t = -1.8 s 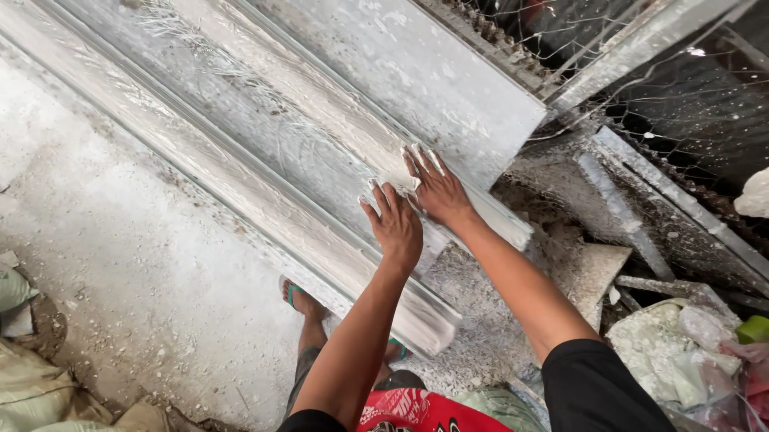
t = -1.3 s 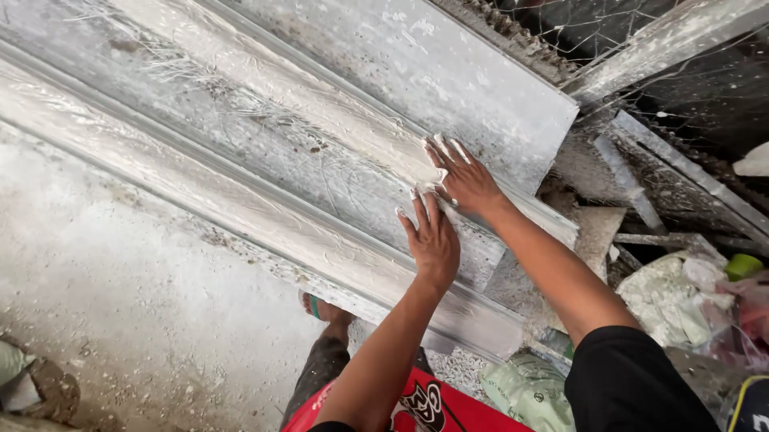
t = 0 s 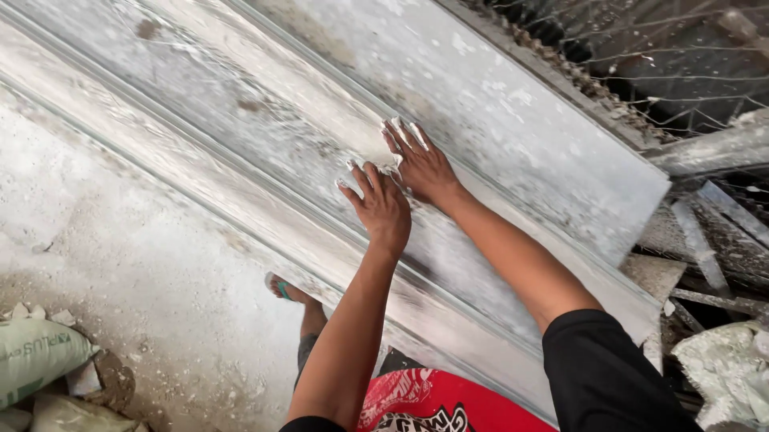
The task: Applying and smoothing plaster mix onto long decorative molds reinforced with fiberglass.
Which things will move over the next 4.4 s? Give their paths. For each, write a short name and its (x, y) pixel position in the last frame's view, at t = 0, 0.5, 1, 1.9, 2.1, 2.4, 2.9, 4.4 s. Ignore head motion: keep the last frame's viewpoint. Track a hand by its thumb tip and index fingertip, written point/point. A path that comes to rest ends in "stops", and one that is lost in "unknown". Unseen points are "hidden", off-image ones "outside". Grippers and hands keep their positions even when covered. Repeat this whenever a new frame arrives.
left hand: (393, 189)/(379, 171) (255, 94)/(246, 80) outside outside outside outside outside outside
right hand: (394, 170)/(385, 130) (263, 76)/(243, 26) outside outside outside outside outside (240, 25)/(272, 5)

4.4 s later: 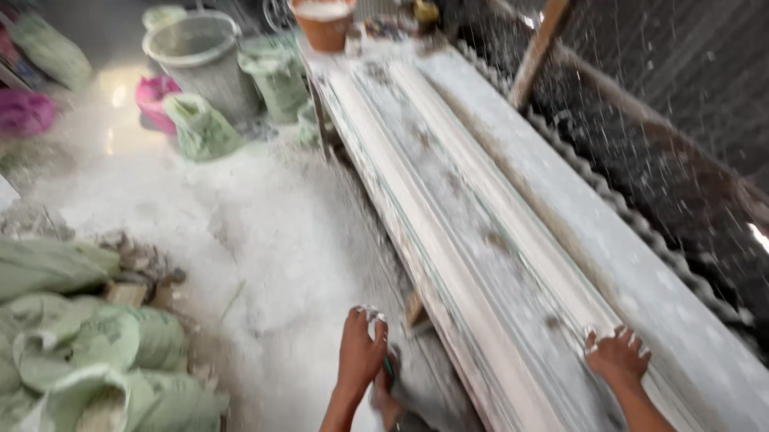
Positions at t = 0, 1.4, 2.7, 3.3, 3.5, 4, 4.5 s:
left hand: (379, 321)/(375, 318) outside outside outside outside (397, 370)/(399, 352) (359, 195)/(362, 188)
right hand: (590, 334)/(621, 332) outside outside outside outside/(689, 413) (537, 268)/(557, 234) (450, 156)/(464, 128)

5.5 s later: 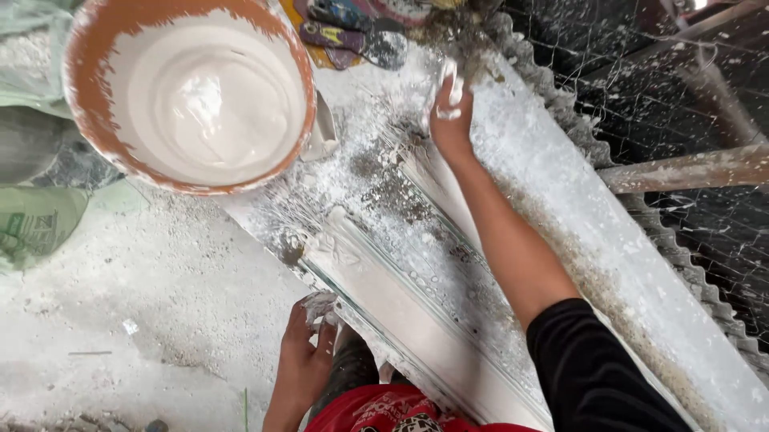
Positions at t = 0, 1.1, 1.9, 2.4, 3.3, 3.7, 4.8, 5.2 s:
yellow string loop: hidden hidden hidden hidden (589, 402) (561, 374) outside (497, 421)
left hand: (329, 316)/(331, 294) (499, 331)/(505, 316) (555, 399)/(561, 387) (552, 421)/(559, 410) (553, 376)/(553, 363) (550, 377)/(548, 370) outside outside/(455, 418)
right hand: (442, 83)/(444, 81) (673, 417)/(672, 408) outside outside outside outside unknown

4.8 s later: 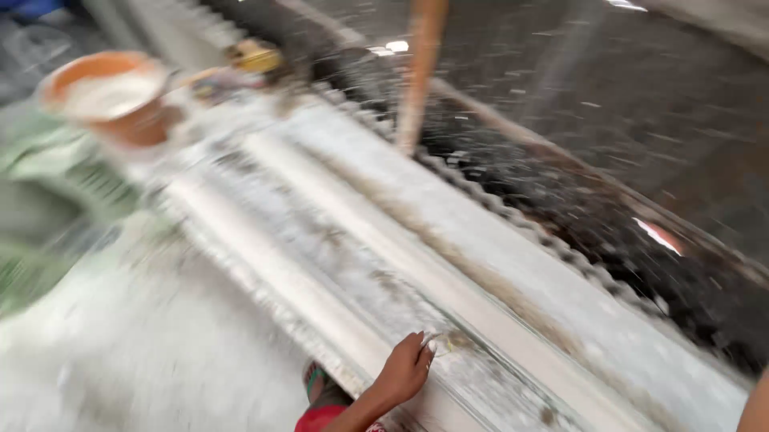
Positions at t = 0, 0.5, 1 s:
yellow string loop: (447, 341) (304, 330) hidden
yellow string loop: hidden (375, 247) (240, 226)
left hand: (427, 350)/(425, 346) (295, 344)/(270, 337) (106, 323)/(101, 315)

